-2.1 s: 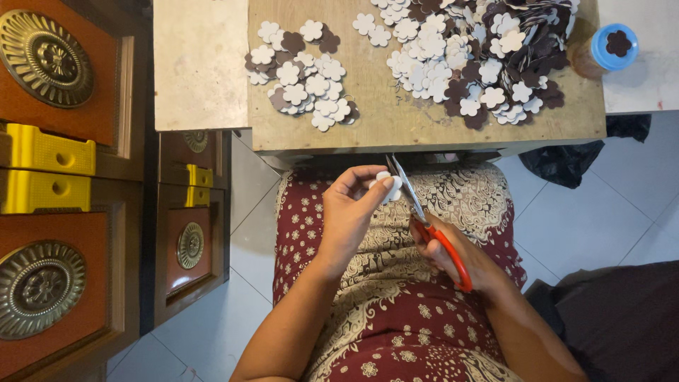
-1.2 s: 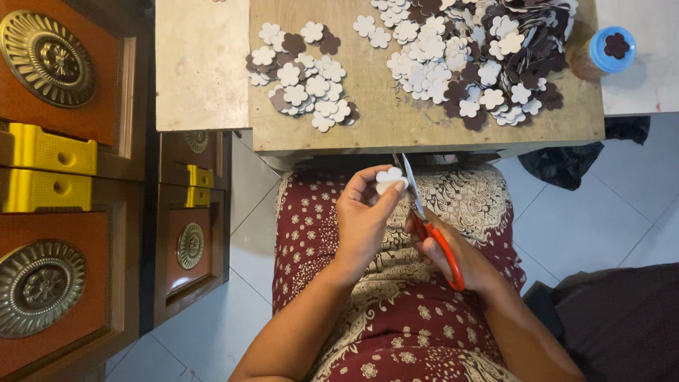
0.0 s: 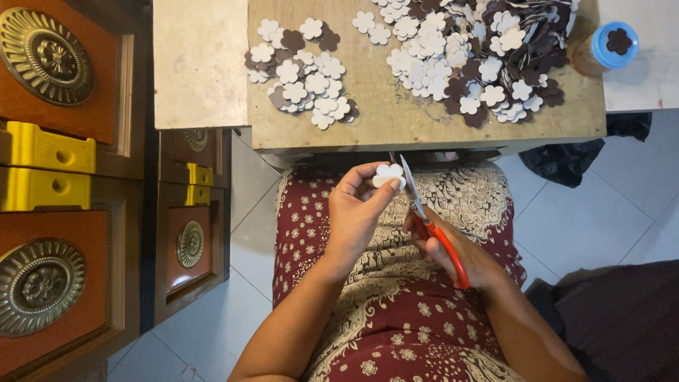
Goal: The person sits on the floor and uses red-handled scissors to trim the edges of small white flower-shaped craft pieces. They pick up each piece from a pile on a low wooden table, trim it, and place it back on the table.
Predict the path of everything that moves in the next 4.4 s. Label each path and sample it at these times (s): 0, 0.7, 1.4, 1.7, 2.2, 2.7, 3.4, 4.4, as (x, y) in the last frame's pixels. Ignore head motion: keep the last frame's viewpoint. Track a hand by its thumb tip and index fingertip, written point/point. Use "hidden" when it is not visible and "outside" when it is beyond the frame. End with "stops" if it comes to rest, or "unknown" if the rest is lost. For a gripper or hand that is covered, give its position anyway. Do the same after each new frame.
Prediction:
right hand: (433, 245)/(409, 221) (435, 246)/(414, 237) (432, 247)/(413, 238) (432, 249)/(414, 234) (432, 249)/(413, 238) (432, 250)/(414, 239) (431, 250)/(417, 241) (429, 248)/(423, 246)

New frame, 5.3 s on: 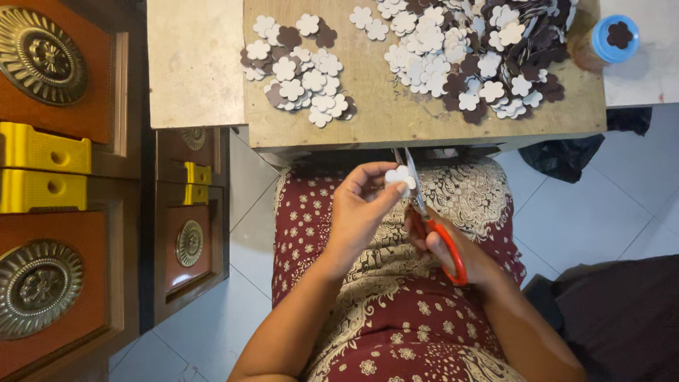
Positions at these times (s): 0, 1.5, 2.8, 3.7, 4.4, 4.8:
right hand: (437, 239)/(408, 229) (433, 239)/(408, 219) (435, 242)/(423, 240) (430, 239)/(407, 209) (435, 241)/(412, 227) (436, 242)/(411, 226)

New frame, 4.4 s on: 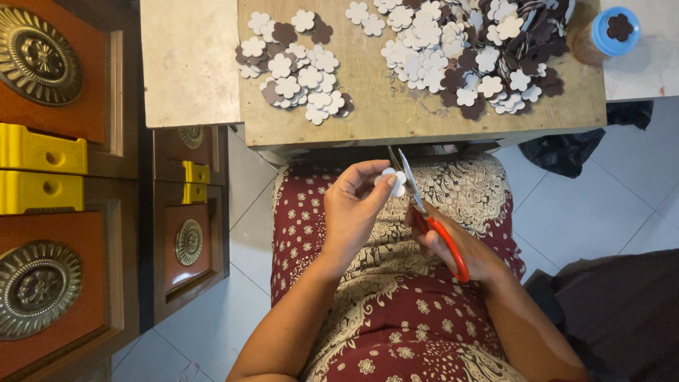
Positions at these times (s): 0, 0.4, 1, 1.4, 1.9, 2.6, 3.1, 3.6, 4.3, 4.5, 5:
white flower-shaped craft piece: (392, 183) (391, 182) (388, 183) (384, 181) (390, 170) (391, 173) (390, 174) (392, 175) (388, 173) stops
left hand: (390, 178)/(387, 165) (391, 179)/(387, 166) (390, 179)/(385, 164) (385, 179)/(377, 160) (394, 175)/(383, 155) (397, 179)/(388, 159) (394, 179)/(385, 158) (397, 181)/(388, 158) (390, 182)/(382, 156) (388, 181)/(381, 157) (379, 176)/(372, 151)
right hand: (433, 239)/(411, 225) (434, 239)/(409, 223) (435, 239)/(420, 234) (430, 239)/(421, 236) (426, 230)/(410, 226) (428, 232)/(407, 214) (430, 234)/(415, 228) (431, 238)/(414, 230) (433, 239)/(419, 234) (433, 239)/(420, 238) (430, 239)/(424, 239)

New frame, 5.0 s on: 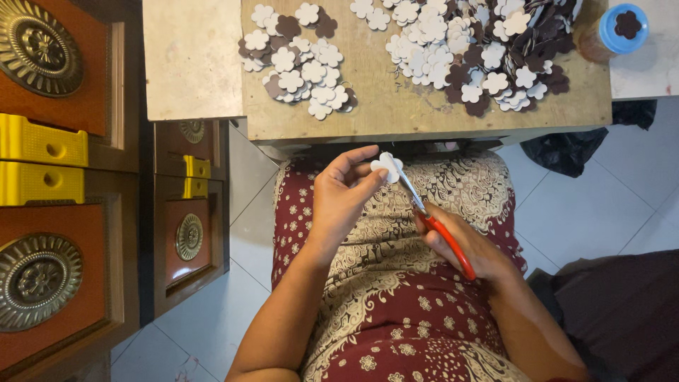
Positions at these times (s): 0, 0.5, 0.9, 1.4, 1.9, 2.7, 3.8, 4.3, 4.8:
white flower-shaped craft piece: (386, 168) (384, 167) (390, 166) (409, 177) (410, 178) (393, 176) stops
left hand: (382, 173)/(375, 147) (376, 167)/(367, 145) (384, 169)/(375, 147) (405, 178)/(403, 176) (405, 180)/(405, 179) (391, 171)/(392, 170) (399, 176)/(399, 167) stops
right hand: (432, 236)/(425, 236) (429, 239)/(429, 241) (428, 235)/(421, 231) (442, 234)/(405, 221) (437, 232)/(412, 213) (429, 234)/(418, 228) (430, 233)/(410, 214) (431, 234)/(411, 223) (430, 233)/(410, 209)

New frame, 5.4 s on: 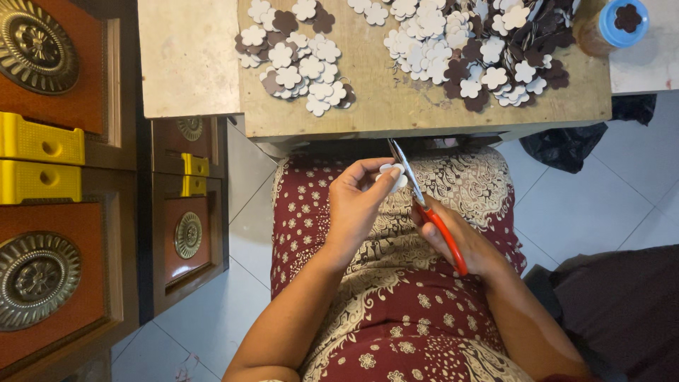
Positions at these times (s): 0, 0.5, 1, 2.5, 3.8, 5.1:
white flower-shaped craft piece: (392, 177) (385, 173) (380, 171) (377, 167) (386, 175) (382, 179)
left hand: (394, 172)/(393, 162) (389, 171)/(385, 157) (385, 167)/(379, 153) (378, 165)/(374, 150) (394, 179)/(373, 143) (389, 184)/(376, 149)

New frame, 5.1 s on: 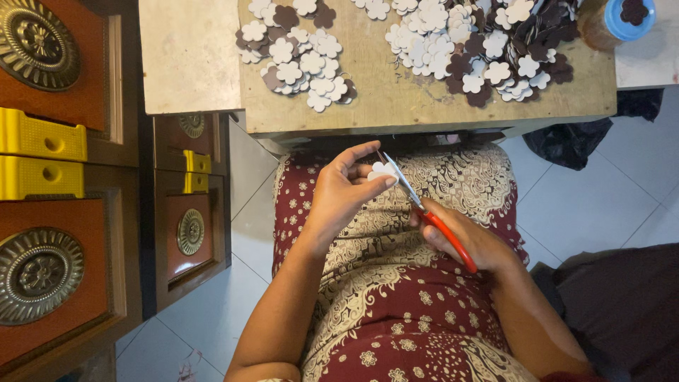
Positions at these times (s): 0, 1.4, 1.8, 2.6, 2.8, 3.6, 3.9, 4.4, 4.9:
white flower-shaped craft piece: (383, 175) (381, 170) (382, 173) (384, 171) (384, 171) (409, 169) (416, 171) (414, 171) (416, 187)
left hand: (390, 180)/(377, 145) (385, 175)/(372, 141) (388, 179)/(374, 143) (382, 171)/(363, 137) (382, 170)/(363, 135) (403, 170)/(404, 167) (410, 176)/(411, 174) (407, 175)/(408, 173) (412, 179)/(413, 173)
right hand: (427, 228)/(413, 227) (427, 228)/(423, 231) (427, 231)/(418, 230) (426, 231)/(424, 234) (429, 231)/(425, 235) (438, 223)/(406, 217) (438, 224)/(409, 215) (438, 223)/(412, 216) (436, 228)/(413, 198)

